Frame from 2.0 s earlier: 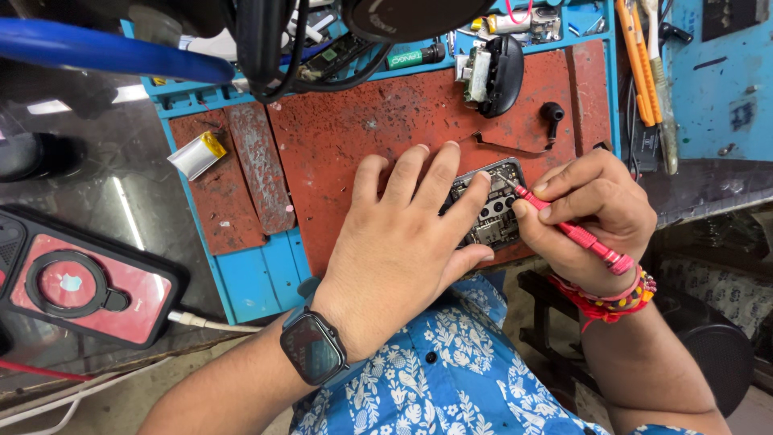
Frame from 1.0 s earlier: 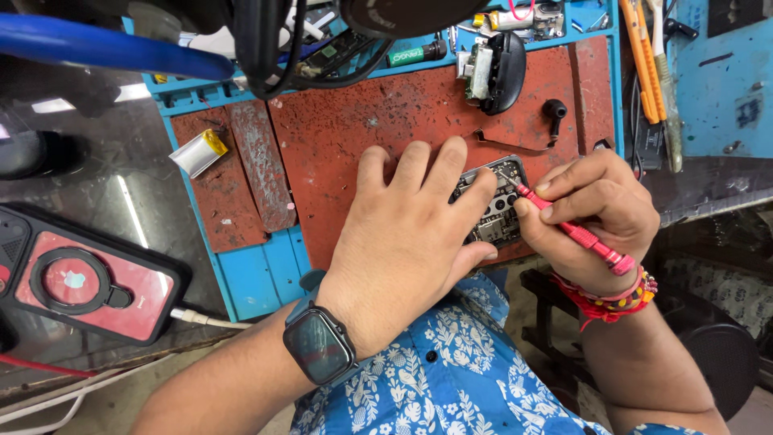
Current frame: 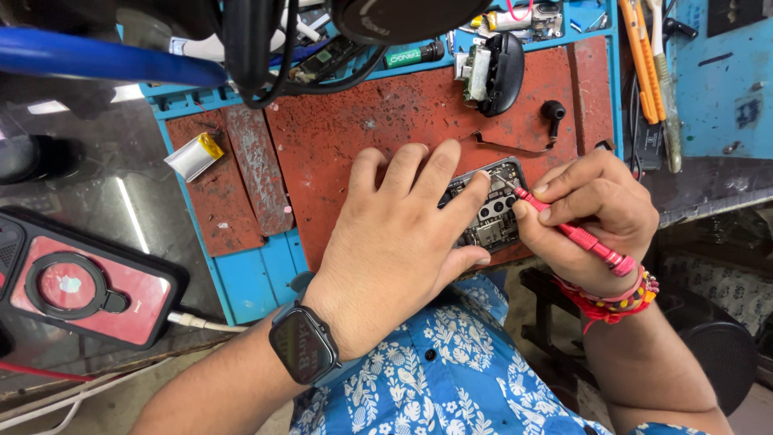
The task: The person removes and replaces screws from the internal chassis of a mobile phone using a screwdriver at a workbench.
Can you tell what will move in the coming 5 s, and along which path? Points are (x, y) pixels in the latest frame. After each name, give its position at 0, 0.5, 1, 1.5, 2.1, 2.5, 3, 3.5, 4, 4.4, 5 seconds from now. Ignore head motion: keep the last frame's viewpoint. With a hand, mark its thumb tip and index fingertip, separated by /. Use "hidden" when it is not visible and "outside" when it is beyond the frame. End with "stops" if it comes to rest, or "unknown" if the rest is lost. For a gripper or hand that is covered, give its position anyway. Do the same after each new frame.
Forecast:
red precision screwdriver: (568, 228) (568, 231) (596, 219) (573, 241) (545, 232) (539, 248) (597, 245) (605, 247) (613, 248) (466, 300) (433, 294)
left hand: (486, 263)/(479, 177) (484, 261)/(477, 177) (474, 287)/(478, 207) (460, 280)/(472, 211) (459, 288)/(468, 215) (417, 295)/(408, 241) (384, 310)/(319, 226) (354, 280)/(354, 231) (371, 299)/(358, 248) (371, 308)/(363, 275) (355, 302)/(366, 267)
right hand: (518, 205)/(552, 218) (519, 206)/(553, 219) (552, 186)/(587, 203) (550, 190)/(540, 194) (522, 201)/(514, 190) (516, 218)/(497, 204) (595, 190)/(583, 197) (601, 218)/(623, 217) (606, 215)/(619, 213) (420, 290)/(421, 290) (395, 301)/(383, 293)

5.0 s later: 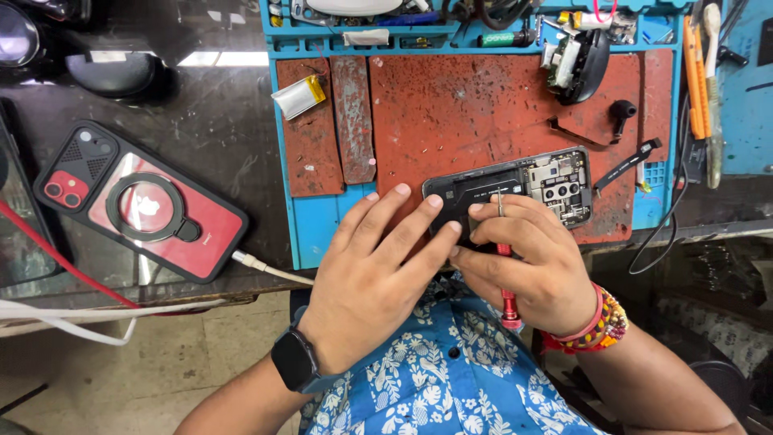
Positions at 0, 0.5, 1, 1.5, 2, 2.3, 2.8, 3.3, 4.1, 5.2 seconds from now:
red precision screwdriver: (505, 263) (560, 246) (485, 203) (487, 163) (505, 155) (551, 176) (552, 227) (549, 232) (584, 220) (528, 190)
left hand: (427, 263)/(448, 229) (434, 264)/(451, 231) (436, 282)/(446, 226) (441, 287)/(447, 228) (463, 283)/(454, 229) (460, 259)/(444, 232) (448, 257)/(437, 220) (439, 257)/(442, 234) (456, 265)/(443, 230) (459, 267)/(448, 224)
right hand: (460, 270)/(458, 257) (525, 230)/(536, 218) (473, 214)/(487, 186) (476, 173)/(492, 149) (493, 166)/(514, 136) (541, 184)/(566, 162) (550, 235)/(567, 212) (540, 238)/(560, 217) (574, 227)/(597, 204) (515, 193)/(534, 170)

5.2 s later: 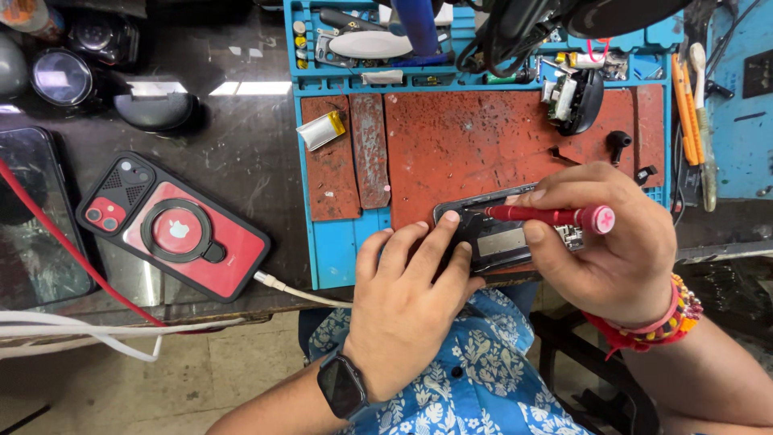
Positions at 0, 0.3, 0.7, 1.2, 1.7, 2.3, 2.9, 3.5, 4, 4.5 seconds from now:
red precision screwdriver: (540, 215) (532, 216) (531, 199) (522, 198) (512, 196) (509, 203) (507, 209) (561, 171) (576, 185) (559, 230)
left hand: (476, 286)/(465, 246) (478, 288)/(467, 247) (464, 290)/(465, 242) (463, 295)/(464, 247) (460, 299)/(461, 246) (450, 307)/(464, 247) (451, 314)/(469, 250) (474, 311)/(468, 254) (470, 282)/(457, 237) (473, 258)/(463, 226)
right hand: (528, 217)/(545, 197) (519, 220)/(531, 200) (522, 218)/(526, 195) (486, 225)/(504, 194) (485, 221)/(495, 187) (485, 236)/(501, 202) (488, 232)/(500, 194) (525, 186)/(554, 148) (546, 196)/(587, 165) (547, 244)/(585, 215)

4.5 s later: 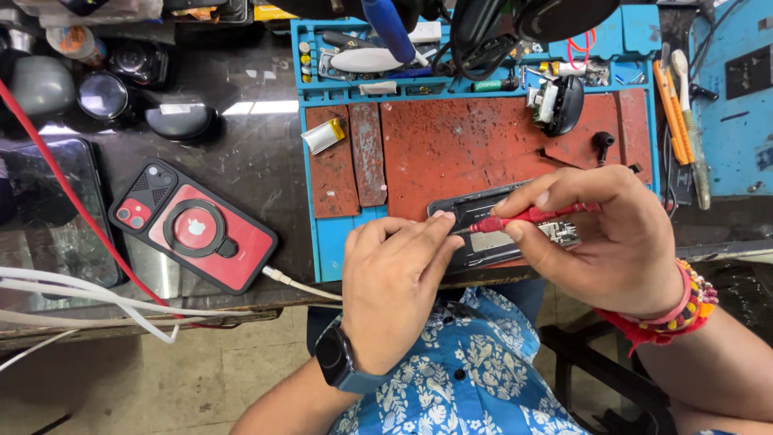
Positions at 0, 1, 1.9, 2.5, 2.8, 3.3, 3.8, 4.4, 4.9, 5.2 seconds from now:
red precision screwdriver: (531, 216) (533, 244) (509, 264) (489, 261) (480, 260) (479, 260) (480, 264) (510, 269) (527, 217) (540, 180)
left hand: (458, 247)/(448, 218) (456, 260)/(444, 222) (434, 279)/(451, 239) (456, 277)/(452, 240) (455, 278)/(452, 241) (451, 281)/(453, 243) (452, 280)/(454, 241) (453, 279)/(453, 243) stops
right hand: (523, 231)/(552, 200) (526, 247)/(559, 246) (509, 279)/(530, 264) (509, 305)/(494, 255) (511, 302)/(500, 258) (508, 313)/(489, 262) (501, 300)/(494, 257) (498, 298)/(503, 263) (502, 292)/(485, 260) (513, 203)/(547, 158)

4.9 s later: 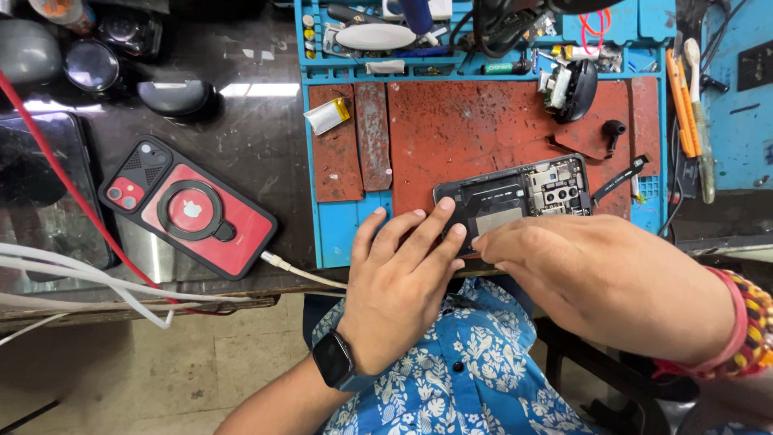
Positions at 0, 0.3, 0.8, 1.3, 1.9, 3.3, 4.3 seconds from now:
red precision screwdriver: (539, 202) (555, 164) (506, 164) (541, 206) (545, 213) (519, 260) (517, 260)
left hand: (457, 265)/(459, 231) (461, 268)/(463, 233) (456, 261)/(445, 239) (439, 230)/(436, 211) (439, 233)/(439, 217) (436, 259)/(458, 235) (438, 263)/(458, 235)
right hand: (509, 278)/(494, 245) (525, 187)/(565, 141) (489, 174)/(523, 140) (528, 213)/(569, 172) (533, 219)/(577, 187) (518, 267)/(551, 245) (494, 274)/(504, 240)

